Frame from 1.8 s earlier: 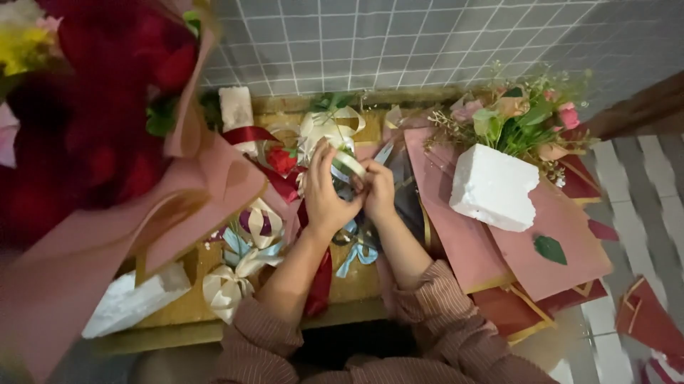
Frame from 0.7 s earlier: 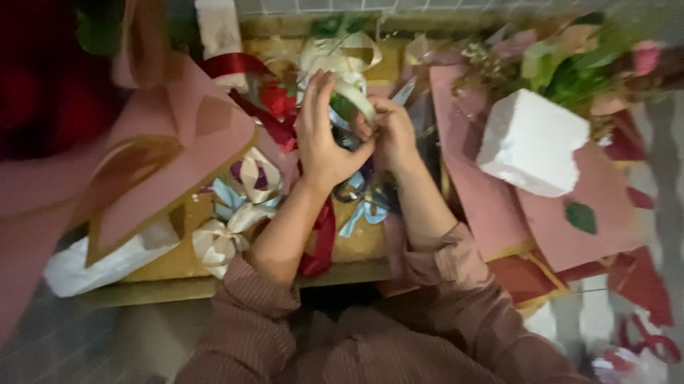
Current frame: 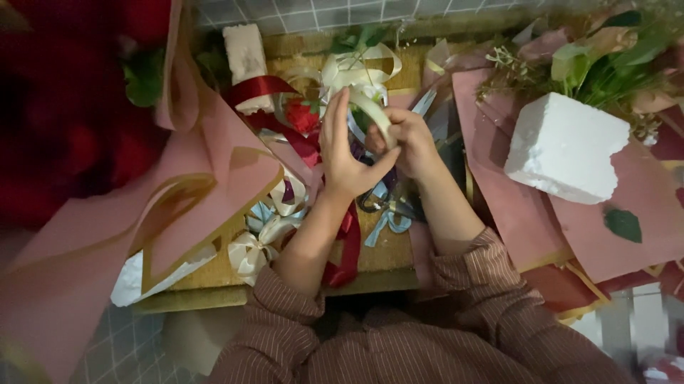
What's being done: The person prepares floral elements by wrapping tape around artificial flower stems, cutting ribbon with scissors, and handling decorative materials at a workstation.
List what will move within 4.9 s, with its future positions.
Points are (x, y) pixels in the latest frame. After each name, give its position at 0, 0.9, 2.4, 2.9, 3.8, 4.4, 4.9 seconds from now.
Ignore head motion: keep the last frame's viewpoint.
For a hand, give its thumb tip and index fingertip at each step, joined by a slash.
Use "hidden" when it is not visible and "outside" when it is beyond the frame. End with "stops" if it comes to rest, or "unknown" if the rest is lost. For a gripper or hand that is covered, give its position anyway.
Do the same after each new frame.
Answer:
clear tape roll: (369, 121) (367, 135) stops
left hand: (395, 142)/(347, 92) (375, 141)/(360, 88) (374, 141)/(364, 93) (375, 140)/(364, 94) (381, 147)/(369, 96) (378, 145)/(368, 96) (375, 142)/(367, 93)
right hand: (383, 133)/(371, 132) (393, 135)/(390, 134) (391, 130)/(386, 135) (395, 128)/(386, 133) (389, 131)/(386, 139) (391, 130)/(385, 137) (395, 128)/(382, 132)

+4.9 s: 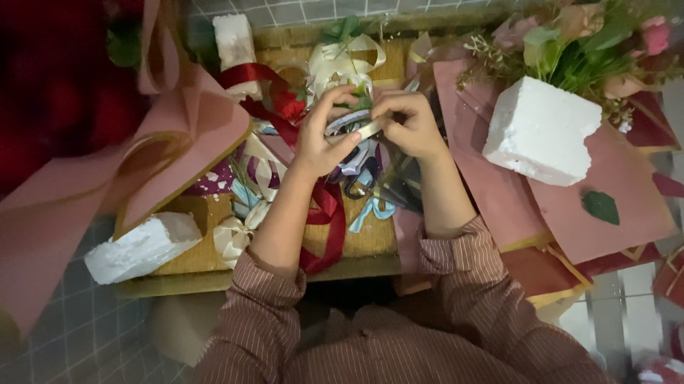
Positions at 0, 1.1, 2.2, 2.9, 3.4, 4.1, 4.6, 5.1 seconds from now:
clear tape roll: (354, 126) (357, 128) (355, 125) (354, 126) (336, 102) (339, 106) (357, 147) (353, 167)
left hand: (362, 131)/(354, 85) (367, 133)/(360, 90) (358, 134)/(355, 91) (359, 133)/(354, 90) (350, 119)/(326, 79) (363, 125)/(335, 81) (363, 176)/(360, 117) (378, 178)/(344, 127)
right hand: (382, 120)/(369, 123) (381, 121)/(372, 124) (382, 123)/(372, 122) (379, 113)/(368, 115) (364, 103)/(362, 92) (376, 94)/(372, 94) (405, 95)/(402, 95) (373, 118)/(368, 117)

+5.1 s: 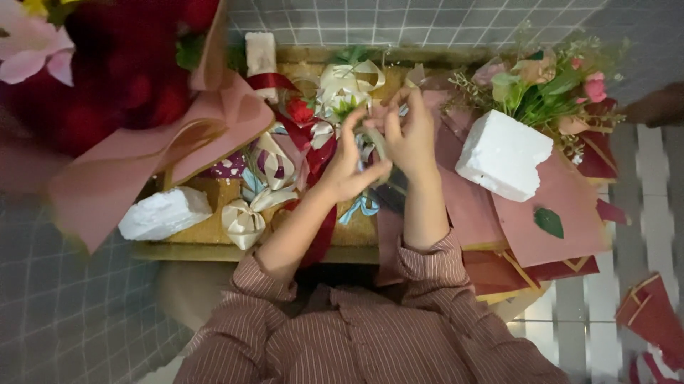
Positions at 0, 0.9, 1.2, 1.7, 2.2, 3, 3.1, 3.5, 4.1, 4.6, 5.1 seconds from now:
clear tape roll: (370, 153) (366, 189) (345, 197) (332, 184) (333, 183) (342, 191) (341, 191) (338, 193) (310, 197) (309, 201) (307, 192)
black-handled scissors: (382, 153) (382, 153) (382, 153) (382, 153) (394, 141) (415, 144) (417, 146) (418, 153) (407, 248) (410, 241) (414, 232)
dark red satin ribbon: (321, 229) (321, 229) (321, 229) (321, 229) (321, 229) (372, 182) (372, 184) (375, 202) (349, 245) stops
pale lavender ribbon: (374, 144) (374, 144) (374, 144) (374, 144) (377, 148) (390, 126) (392, 127) (396, 141) (371, 210) stops
left hand: (392, 165)/(366, 115) (361, 221)/(403, 134) (344, 224)/(382, 123) (336, 210)/(354, 107) (340, 205)/(334, 110) (345, 208)/(340, 113) (344, 208)/(341, 115) (340, 209)/(340, 109) (293, 197)/(335, 111) (291, 204)/(343, 121) (309, 194)/(323, 106)
right hand: (394, 108)/(390, 106) (397, 90)/(387, 103) unknown

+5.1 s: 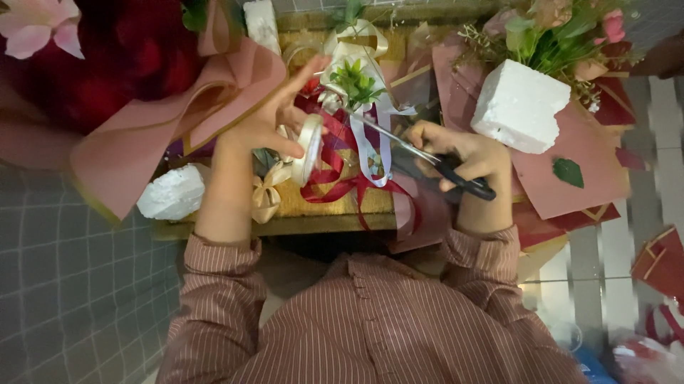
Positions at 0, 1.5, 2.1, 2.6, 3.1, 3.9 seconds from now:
clear tape roll: (307, 149) hidden (269, 160) stops
black-handled scissors: (417, 150) (412, 123) stops
white artificial flower sprig: (353, 82) (353, 82) (347, 89) (352, 51) outside hidden
left hand: (309, 152)/(316, 57) (330, 97)/(344, 96) (344, 120)/(337, 108) (350, 89)/(352, 86) (380, 39)/(369, 49) (385, 1)/(375, 6)
right hand: (442, 191)/(422, 156) (355, 101)/(354, 100) (395, 67)/(407, 67) (503, 71)/(537, 62) (458, 16)/outside (419, 10)/outside

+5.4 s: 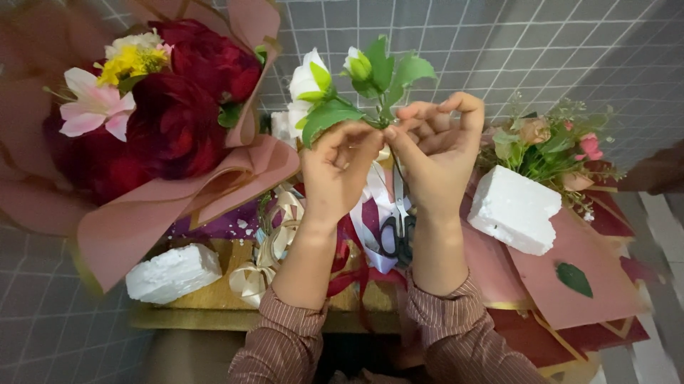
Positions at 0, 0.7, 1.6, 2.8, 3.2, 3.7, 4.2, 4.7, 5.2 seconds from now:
white artificial flower sprig: (363, 96) (367, 98) (368, 77) (363, 79) (360, 83) (370, 76) (387, 74) (396, 76) (399, 74)
left hand: (380, 136)/(377, 128) (369, 139)/(373, 132) (373, 121)/(367, 115) (376, 123)/(377, 112) (372, 121)/(377, 119) (367, 120)/(370, 110) (384, 127)/(373, 114) (370, 122)/(375, 118) (370, 126)/(378, 123)
right hand: (388, 126)/(443, 107) (385, 136)/(429, 108) (388, 121)/(428, 109) (388, 116)/(433, 129) (387, 118)/(435, 124) (377, 117)/(418, 106) (388, 113)/(430, 107) (383, 115)/(418, 107) (383, 117)/(412, 107)

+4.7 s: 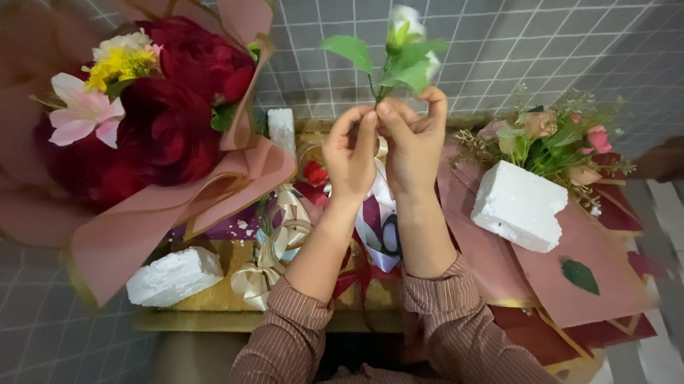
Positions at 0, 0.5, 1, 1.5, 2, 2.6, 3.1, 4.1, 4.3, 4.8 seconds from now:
white artificial flower sprig: (395, 62) (399, 60) (411, 62) (421, 69) (389, 56) (403, 61) (419, 71) (402, 77) (381, 64) (376, 65)
left hand: (369, 111)/(374, 107) (369, 116)/(377, 112) (385, 120)/(389, 120) (378, 117)/(384, 120) (381, 119)/(392, 123) (381, 118)/(393, 129) (381, 125)/(396, 131) (381, 123)/(393, 129) (381, 122)/(394, 128) (387, 122)/(388, 118)
right hand: (382, 104)/(419, 94) (383, 106)/(412, 95) (389, 106)/(441, 93) (396, 104)/(398, 102) (396, 104)/(400, 100) (396, 105)/(397, 107) (394, 109)/(394, 111) (395, 112)/(388, 120) (395, 108)/(392, 109) (396, 103)/(394, 112)

